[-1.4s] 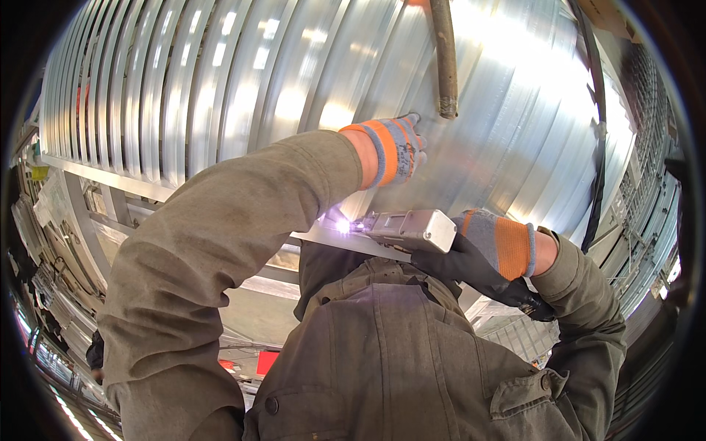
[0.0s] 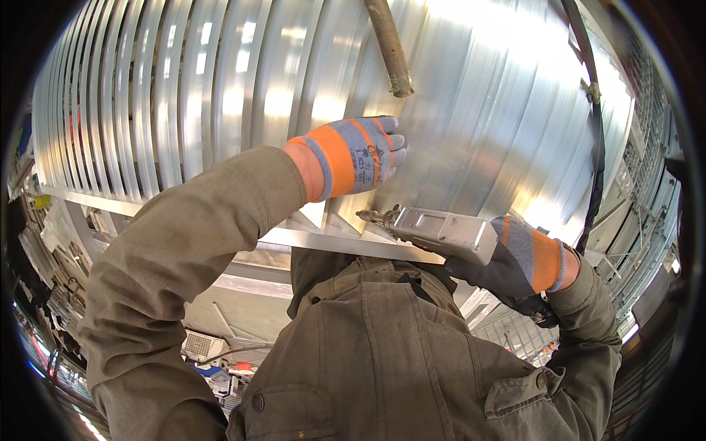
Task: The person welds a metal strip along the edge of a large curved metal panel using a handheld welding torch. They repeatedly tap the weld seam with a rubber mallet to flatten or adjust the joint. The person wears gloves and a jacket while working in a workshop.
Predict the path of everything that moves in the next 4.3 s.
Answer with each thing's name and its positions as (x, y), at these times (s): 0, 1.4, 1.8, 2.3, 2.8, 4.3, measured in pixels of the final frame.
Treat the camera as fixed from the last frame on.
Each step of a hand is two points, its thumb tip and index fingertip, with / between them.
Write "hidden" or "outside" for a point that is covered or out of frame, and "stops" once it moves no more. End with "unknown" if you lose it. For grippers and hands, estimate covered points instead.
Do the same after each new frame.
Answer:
silver handheld welding torch: (443, 234) (503, 117) (509, 124) stops
orange mallet with wooden handle: (382, 20) (382, 20) (380, 4) (481, 209) (399, 272) (404, 271)
left hand: (364, 160)/(375, 159) (370, 160)/(375, 164) (375, 160)/(381, 159) (376, 163)/(383, 166) (378, 164)/(386, 166) (371, 164)/(375, 164)
right hand: (450, 270)/(434, 242) (491, 142)/(514, 132) (392, 31)/(424, 7) (445, 245)/(455, 217) (402, 294)/(402, 282) (405, 293)/(407, 280)

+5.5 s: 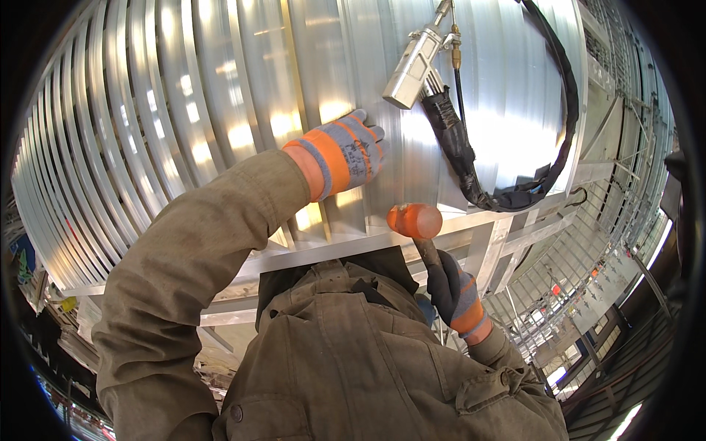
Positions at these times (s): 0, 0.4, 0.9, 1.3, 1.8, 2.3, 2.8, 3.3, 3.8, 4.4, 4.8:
silver handheld welding torch: (414, 69) (414, 69) (414, 69) (414, 69) (412, 73) (523, 148) (411, 270) (335, 253) (313, 254) (306, 258) (297, 266)
orange mallet with wooden handle: (426, 249) (506, 169) (495, 35) (485, 35) stops
left hand: (360, 164)/(361, 158) (353, 157)/(359, 159) (349, 168)/(363, 160) (358, 165)/(365, 163) (356, 165)/(369, 156) (356, 160)/(368, 159) (360, 157)/(369, 153) (364, 161)/(380, 150) (359, 163)/(384, 144) stops
right hand: (431, 278)/(428, 261) (496, 195)/(503, 174) (493, 53)/(502, 47) (444, 126)/(465, 90) (420, 120)/(437, 71) (521, 198)/(518, 152) (473, 284)/(455, 242) (404, 255)/(391, 223) (383, 252)/(377, 226) (379, 253)/(371, 229) (372, 253)/(365, 234)

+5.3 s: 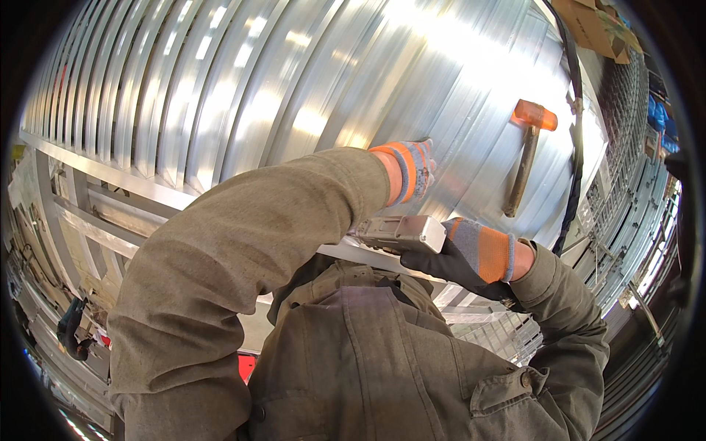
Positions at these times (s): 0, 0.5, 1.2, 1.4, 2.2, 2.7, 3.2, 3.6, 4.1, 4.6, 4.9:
silver handheld welding torch: (403, 234) (409, 230) (401, 228) (400, 227) (400, 228) (406, 230) (417, 237) (423, 241) (429, 247) (385, 218) (361, 210)
left hand: (381, 172)/(404, 167) (381, 182)/(403, 176) (382, 184)/(406, 177) (382, 186)/(408, 179) (292, 86)/(289, 50) (93, 173)/(100, 170) (131, 166)/(131, 174) (149, 176)/(138, 180) (150, 186)/(139, 185) stops
right hand: (409, 260)/(397, 245) (412, 255)/(405, 246) (403, 253)/(399, 246) (403, 253)/(394, 244) (407, 254)/(389, 235) (413, 258)/(398, 236) (422, 264)/(408, 243) (428, 269)/(416, 250) (435, 271)/(423, 255) (394, 249)/(380, 229) (371, 240)/(360, 224)

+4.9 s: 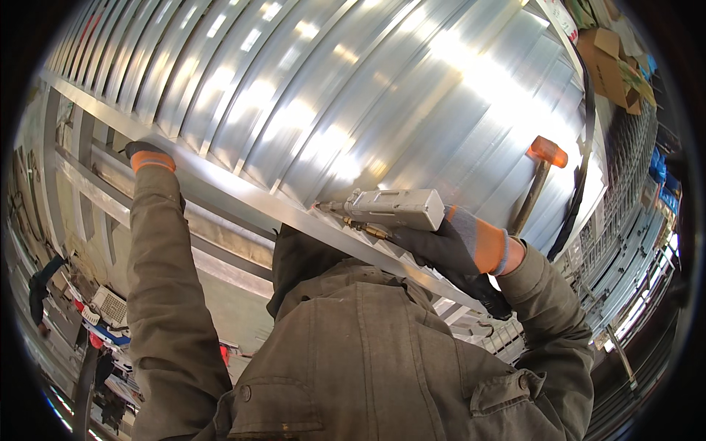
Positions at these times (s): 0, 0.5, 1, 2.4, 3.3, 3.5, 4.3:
silver handheld welding torch: (397, 208) (390, 209) (389, 207) (407, 216) (419, 237) (445, 259) (491, 299)
left hand: (161, 151)/(153, 146) (161, 153)/(153, 149) (163, 153)/(153, 149) (170, 161)/(155, 145) (167, 151)/(156, 142) (179, 124)/(171, 125) (332, 232)/(336, 244)
right hand: (400, 238)/(386, 223) (392, 237)/(376, 219) (390, 234)/(368, 216) (408, 246)/(391, 223) (419, 267)/(407, 247) (443, 290)/(433, 260) (487, 325)/(486, 300)

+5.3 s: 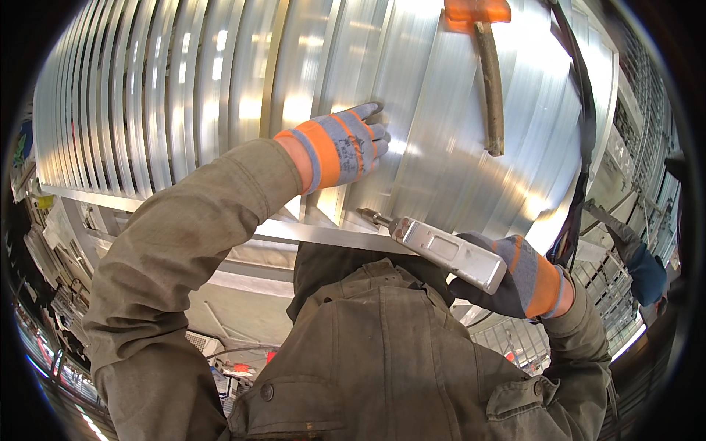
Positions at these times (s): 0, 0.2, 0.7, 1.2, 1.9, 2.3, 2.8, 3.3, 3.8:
silver handheld welding torch: (448, 252) (443, 252) (421, 233) (369, 218) (355, 215) (354, 214) (359, 213) (366, 218) (373, 220)
left hand: (352, 156)/(365, 157) (350, 160)/(364, 156) (353, 158)/(363, 159) (318, 189)/(361, 161) (344, 174)/(377, 152) (362, 163)/(374, 156) stops
right hand: (456, 293)/(446, 248) (449, 291)/(442, 249) (423, 275)/(415, 241) (367, 252)/(364, 228) (351, 249)/(355, 227) (349, 248)/(361, 237) (352, 248)/(400, 259) (364, 249)/(366, 233) (372, 254)/(370, 233)

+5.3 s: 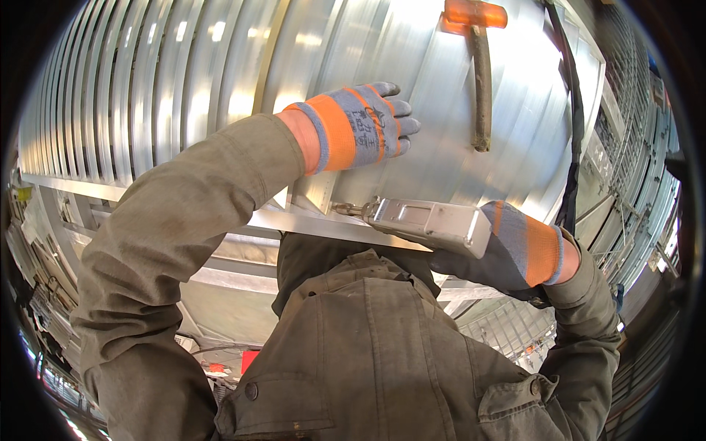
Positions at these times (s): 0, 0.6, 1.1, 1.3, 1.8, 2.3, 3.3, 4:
silver handheld welding torch: (429, 224) (452, 226) (452, 225) (451, 223) (413, 211) (396, 208) (396, 206) (406, 212)
left hand: (383, 142)/(399, 140) (369, 151)/(380, 152) (374, 155)/(392, 153) (372, 155)/(391, 154) (370, 157)/(390, 153) (366, 165)/(394, 154) (380, 161)/(391, 158) (382, 159)/(393, 156)
right hand: (433, 266)/(420, 232) (454, 263)/(442, 232) (454, 262)/(444, 231) (453, 260)/(441, 230) (419, 242)/(405, 223) (402, 239)/(394, 226) (391, 244)/(398, 245) (408, 243)/(397, 230)

